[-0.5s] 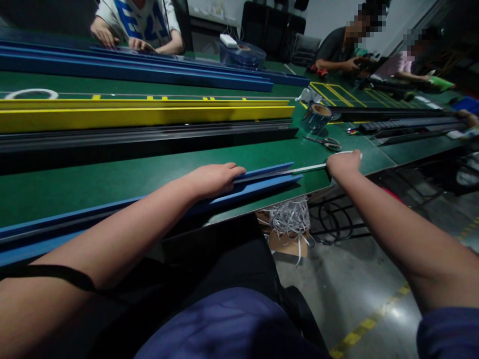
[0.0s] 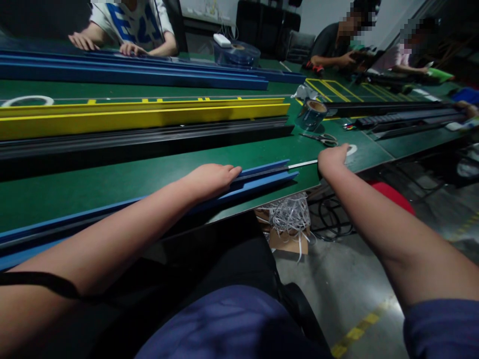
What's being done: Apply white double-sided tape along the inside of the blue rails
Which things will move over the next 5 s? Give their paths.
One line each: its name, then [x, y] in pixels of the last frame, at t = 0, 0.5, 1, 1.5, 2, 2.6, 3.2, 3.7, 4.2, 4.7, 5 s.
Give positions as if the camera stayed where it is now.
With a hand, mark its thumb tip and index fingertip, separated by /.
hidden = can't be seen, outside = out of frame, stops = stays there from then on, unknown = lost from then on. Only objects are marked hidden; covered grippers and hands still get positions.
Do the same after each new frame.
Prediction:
white double-sided tape roll: [349, 150] [348, 151] [347, 154] [346, 154] [344, 154] [343, 152] [347, 157] [332, 155] [335, 156] [329, 157] [329, 153]
left hand: [228, 181]/[237, 175] [233, 181]/[235, 176] [243, 176]/[250, 172] [254, 176]/[258, 171] [270, 173]/[277, 165] [281, 168]/[276, 166] [258, 174]/[255, 171] [253, 173]/[253, 173] stops
right hand: [324, 156]/[328, 157] [322, 155]/[328, 155] [327, 154]/[330, 156] [325, 153]/[329, 156] [321, 151]/[325, 156] [313, 149]/[321, 153] [326, 154]/[327, 160] [328, 158]/[330, 160] [328, 156]/[330, 161] [324, 164]/[329, 146] [318, 169]/[310, 154]

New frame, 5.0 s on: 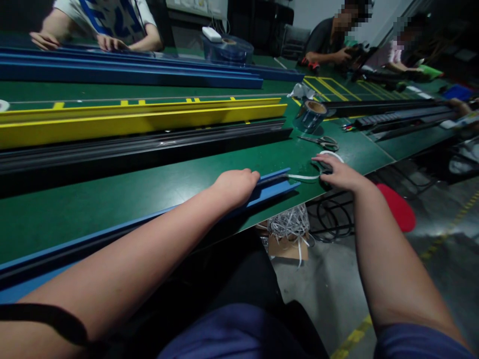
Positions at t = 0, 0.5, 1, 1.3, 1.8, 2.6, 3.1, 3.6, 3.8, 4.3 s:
left hand: [252, 184]/[251, 185] [252, 184]/[253, 184] [250, 184]/[254, 184] [252, 184]/[254, 184] [251, 183]/[254, 183] [255, 185]/[260, 175] [282, 174]/[282, 171] [285, 174]/[289, 167] [272, 176]/[285, 168] [203, 200]/[230, 181]
right hand: [320, 176]/[311, 160] [286, 174]/[287, 174] [287, 174]/[288, 173] [287, 173]/[288, 172] [287, 172]/[285, 172] [293, 160]/[303, 133] [298, 156]/[304, 137] [300, 156]/[301, 142] stops

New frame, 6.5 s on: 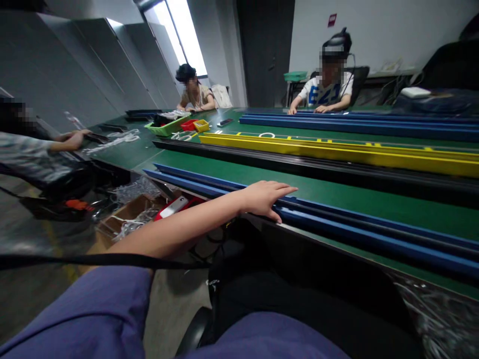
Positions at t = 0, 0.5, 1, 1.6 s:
long blue rail: [292, 210] [306, 217] [334, 222] hidden
left hand: [281, 222]/[297, 189] [295, 222]/[296, 197] [306, 224]/[311, 190] [415, 206]/[429, 108]

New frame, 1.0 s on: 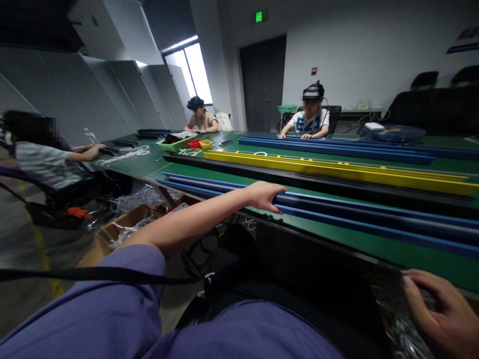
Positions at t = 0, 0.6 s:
long blue rail: [292, 203] [310, 152]
left hand: [282, 214]/[287, 192] [304, 177]/[312, 140]

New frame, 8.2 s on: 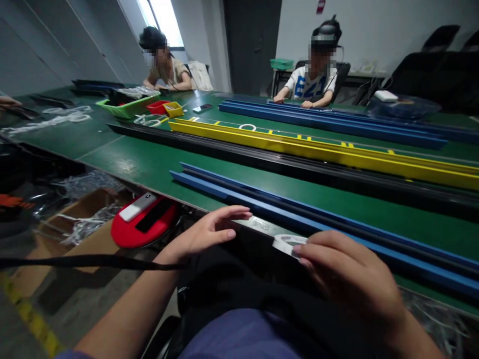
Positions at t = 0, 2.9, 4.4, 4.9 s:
white double-sided tape roll: [292, 244] [232, 172] hidden hidden
right hand: [307, 264]/[296, 257] [214, 182]/[212, 180] [228, 180]/[227, 180] [279, 194]/[275, 194]

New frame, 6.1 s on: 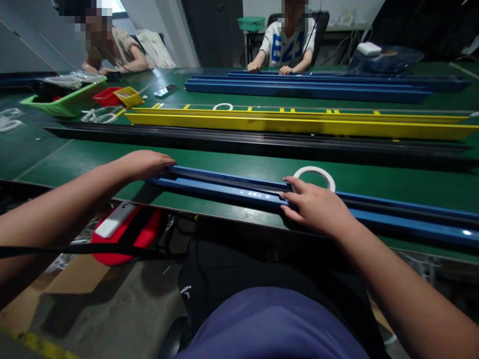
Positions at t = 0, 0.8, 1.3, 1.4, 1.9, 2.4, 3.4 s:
left hand: [168, 172]/[170, 170] [184, 174]/[186, 173] [192, 175]/[195, 175] [194, 175]/[197, 175] [209, 179]/[211, 177] [233, 184]/[231, 181] [269, 188]/[266, 185]

